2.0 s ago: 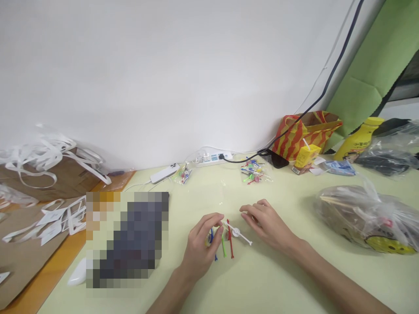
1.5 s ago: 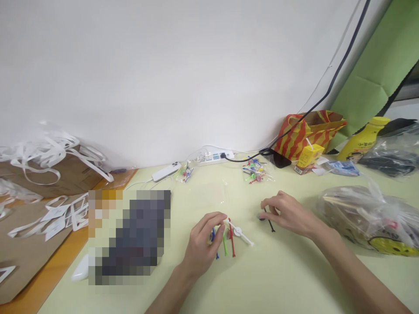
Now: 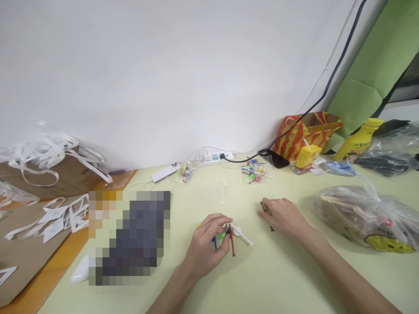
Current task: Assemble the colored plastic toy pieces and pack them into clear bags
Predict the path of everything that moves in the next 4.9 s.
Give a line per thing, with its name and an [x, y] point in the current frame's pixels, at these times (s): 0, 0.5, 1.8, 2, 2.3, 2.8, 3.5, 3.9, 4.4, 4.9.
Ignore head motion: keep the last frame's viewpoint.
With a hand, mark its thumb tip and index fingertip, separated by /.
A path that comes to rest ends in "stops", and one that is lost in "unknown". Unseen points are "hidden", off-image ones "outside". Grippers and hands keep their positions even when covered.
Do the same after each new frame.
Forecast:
black plastic arrow stick: [267, 216] [268, 214] [244, 229] [243, 235] [242, 237] [242, 240] [243, 241] [243, 234] [253, 210] [249, 215]
small black and clear toy base: [227, 228] [230, 230] [234, 231] [236, 235] [238, 237] [239, 239] [240, 242] [240, 234] [250, 208] [248, 216]
left hand: [225, 234]/[230, 235] [228, 234]/[225, 245] [233, 238]/[235, 230] [236, 242]/[238, 233] [239, 245]/[240, 236] [239, 246]/[241, 237] [238, 244]/[243, 238] [239, 244]/[240, 227] [200, 209]/[204, 202] [199, 213]/[202, 210]
right hand: [263, 212]/[270, 215] [270, 215]/[273, 217] [244, 231]/[244, 231] [243, 236]/[242, 235] [242, 240]/[242, 238] [242, 241]/[242, 239] [244, 243]/[241, 237] [241, 236]/[242, 228] [249, 211]/[252, 212] [250, 217]/[248, 219]

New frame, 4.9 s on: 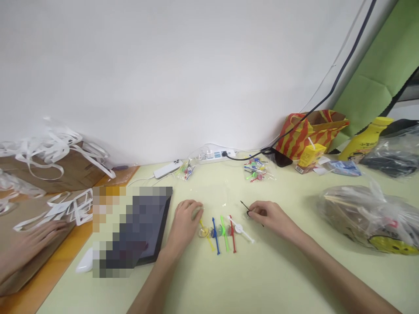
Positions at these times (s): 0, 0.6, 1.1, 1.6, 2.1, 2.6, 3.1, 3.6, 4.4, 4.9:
black plastic arrow stick: [251, 212] [249, 213] [249, 204] [243, 190] [232, 190] [229, 195] [228, 196] [225, 199] [215, 205] [207, 209]
small black and clear toy base: [249, 213] [249, 213] [249, 204] [243, 190] [232, 188] [229, 193] [228, 195] [225, 198] hidden hidden
small clear plastic bag: [212, 192] [214, 199] [211, 189] [209, 188] [213, 193] [214, 195] [215, 194] [216, 197] [214, 200] [212, 205]
left hand: [201, 209]/[204, 206] [200, 209]/[203, 209] [198, 208]/[201, 202] [212, 200]/[206, 184] [214, 207]/[208, 188] [212, 204]/[213, 193] [209, 199]/[210, 201] [213, 200]/[216, 202] [214, 200]/[216, 201] [219, 214]/[214, 189]
right hand: [251, 214]/[249, 216] [252, 212]/[249, 211] [258, 209]/[253, 200] [252, 195]/[251, 199] [239, 192]/[236, 194] [240, 196]/[234, 199] [241, 197]/[232, 198] [237, 198]/[229, 201] [224, 198]/[218, 203] [217, 205]/[215, 208]

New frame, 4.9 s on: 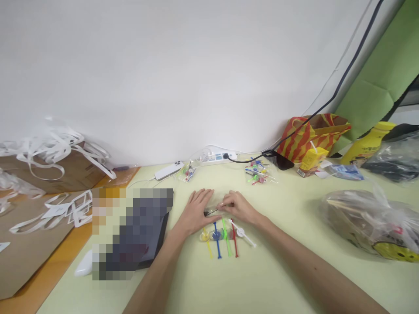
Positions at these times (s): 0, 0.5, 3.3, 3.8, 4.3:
left hand: [220, 217]/[216, 191] [219, 215]/[217, 193] [214, 207]/[208, 184] stops

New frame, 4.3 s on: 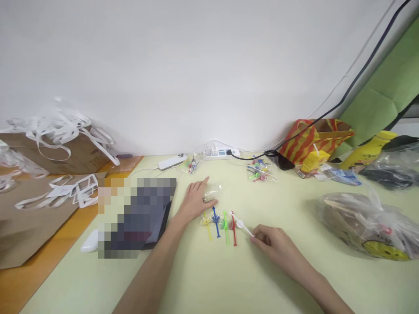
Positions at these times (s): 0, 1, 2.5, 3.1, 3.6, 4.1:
white plastic arrow toy: [240, 224] [217, 191] hidden hidden hidden hidden
red plastic arrow toy: [234, 227] [234, 227] [234, 248] [244, 225] [249, 194] [242, 189]
right hand: [252, 238]/[255, 246] [227, 190]/[225, 193] [235, 256]/[242, 243] [244, 231]/[241, 228] [260, 190]/[250, 193] [246, 194]/[243, 187]

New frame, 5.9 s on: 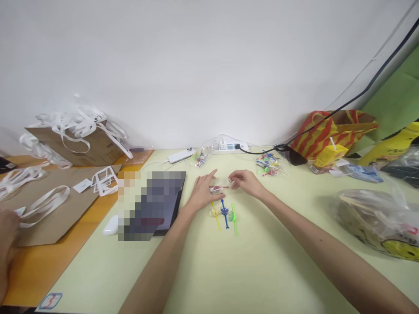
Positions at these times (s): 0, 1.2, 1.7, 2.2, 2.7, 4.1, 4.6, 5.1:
green plastic arrow toy: [234, 217] [244, 208] [251, 183] [230, 182] [217, 182] [217, 187] stops
blue plastic arrow toy: [225, 212] [225, 212] [225, 212] [225, 212] [225, 212] [237, 214] [242, 205] [249, 205]
right hand: [235, 180]/[230, 181] [260, 211]/[259, 213] [262, 182]/[260, 185] [242, 177]/[241, 179] [228, 183]/[227, 184] [238, 221]/[235, 217] [258, 206]/[257, 209] [263, 202]/[263, 206]

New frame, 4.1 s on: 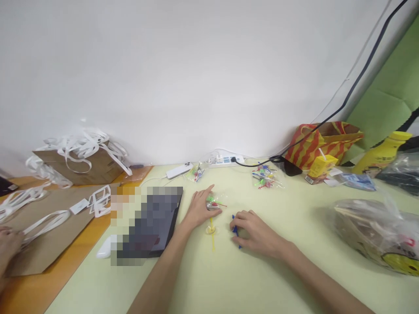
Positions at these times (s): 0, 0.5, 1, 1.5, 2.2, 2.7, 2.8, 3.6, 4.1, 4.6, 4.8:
blue plastic arrow toy: [236, 230] [241, 220] [248, 219] [253, 207] [223, 193] [215, 197] [213, 198] hidden hidden hidden hidden
yellow plastic arrow toy: [211, 230] [211, 230] [211, 230] [211, 230] [211, 230] [211, 230] [211, 230] [213, 231] [214, 236] [241, 199] [246, 198]
right hand: [235, 237]/[232, 233] [257, 220]/[255, 223] [261, 216]/[261, 220] [267, 208]/[264, 209] [234, 189]/[231, 186] [223, 196]/[220, 192] [224, 194]/[219, 190] [220, 252]/[225, 248] [230, 232]/[229, 236] [262, 205]/[255, 208] [264, 201]/[259, 205]

